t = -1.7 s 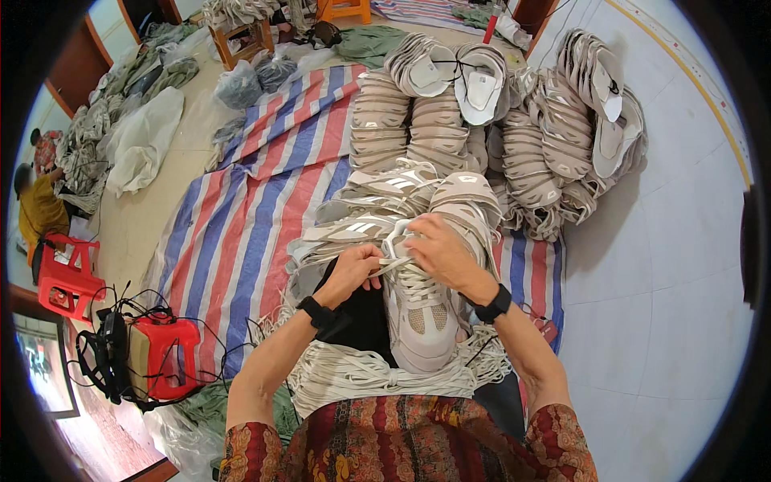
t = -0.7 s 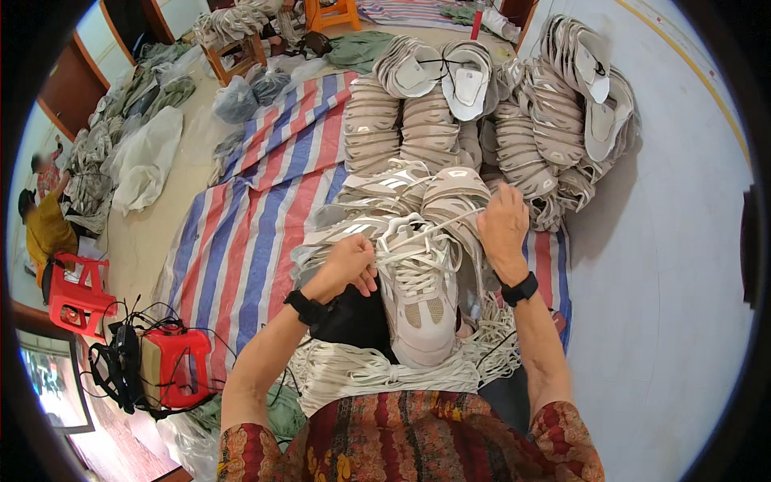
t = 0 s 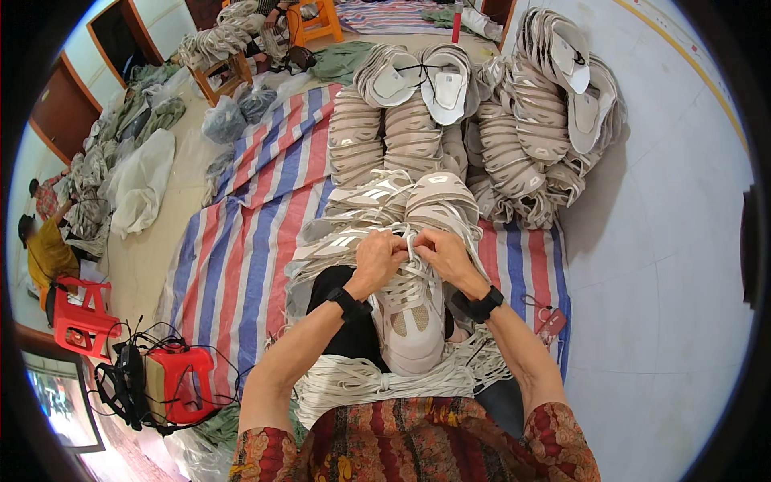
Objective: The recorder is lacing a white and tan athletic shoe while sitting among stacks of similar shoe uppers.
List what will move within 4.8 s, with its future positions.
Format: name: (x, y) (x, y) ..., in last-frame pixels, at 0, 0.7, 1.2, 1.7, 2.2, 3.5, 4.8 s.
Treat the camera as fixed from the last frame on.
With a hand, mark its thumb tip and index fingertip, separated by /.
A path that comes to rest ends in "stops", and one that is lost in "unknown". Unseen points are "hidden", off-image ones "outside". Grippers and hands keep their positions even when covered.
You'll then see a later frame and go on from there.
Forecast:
white and tan laced shoe upper: (410, 306) (406, 305) (405, 305) (407, 311) (408, 305) (412, 273) (461, 230)
off-white shoelace: (406, 268) (389, 265) (390, 266) (394, 276) (399, 281) (417, 253) hidden
stack of unlaced white and tan shoe uppers: hidden hidden hidden hidden hidden (413, 339) (409, 303)
left hand: (404, 255)/(404, 250) (303, 257)/(301, 258) (363, 272)/(363, 257) (378, 298)/(367, 293) (388, 392)/(399, 368) (394, 400)/(412, 360) (432, 225)/(469, 209)
right hand: (419, 249)/(419, 245) (420, 257)/(416, 248) (412, 267)/(402, 249) (414, 296)/(423, 287) (372, 252)/(386, 249) (387, 218)/(400, 223) (428, 273)/(435, 274)

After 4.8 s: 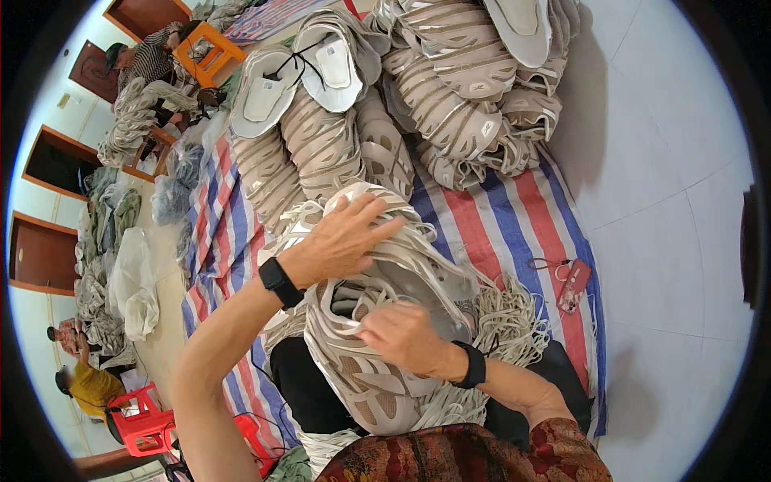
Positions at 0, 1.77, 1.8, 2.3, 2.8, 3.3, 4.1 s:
stack of unlaced white and tan shoe uppers: (365, 361) (406, 337) (406, 336) (401, 346) (365, 361) stops
left hand: (362, 259)/(401, 221) (272, 363)/(265, 347) (250, 357)/(243, 343) (236, 376)/(238, 370) (299, 390)/(298, 383) (333, 431)/(333, 426) (342, 426)/(343, 423)
right hand: (363, 336)/(372, 335) (384, 296)/(391, 269) (385, 295)/(392, 268) (377, 315)/(380, 279) (384, 376)/(376, 348) (403, 442)/(401, 441) (401, 438)/(405, 440)

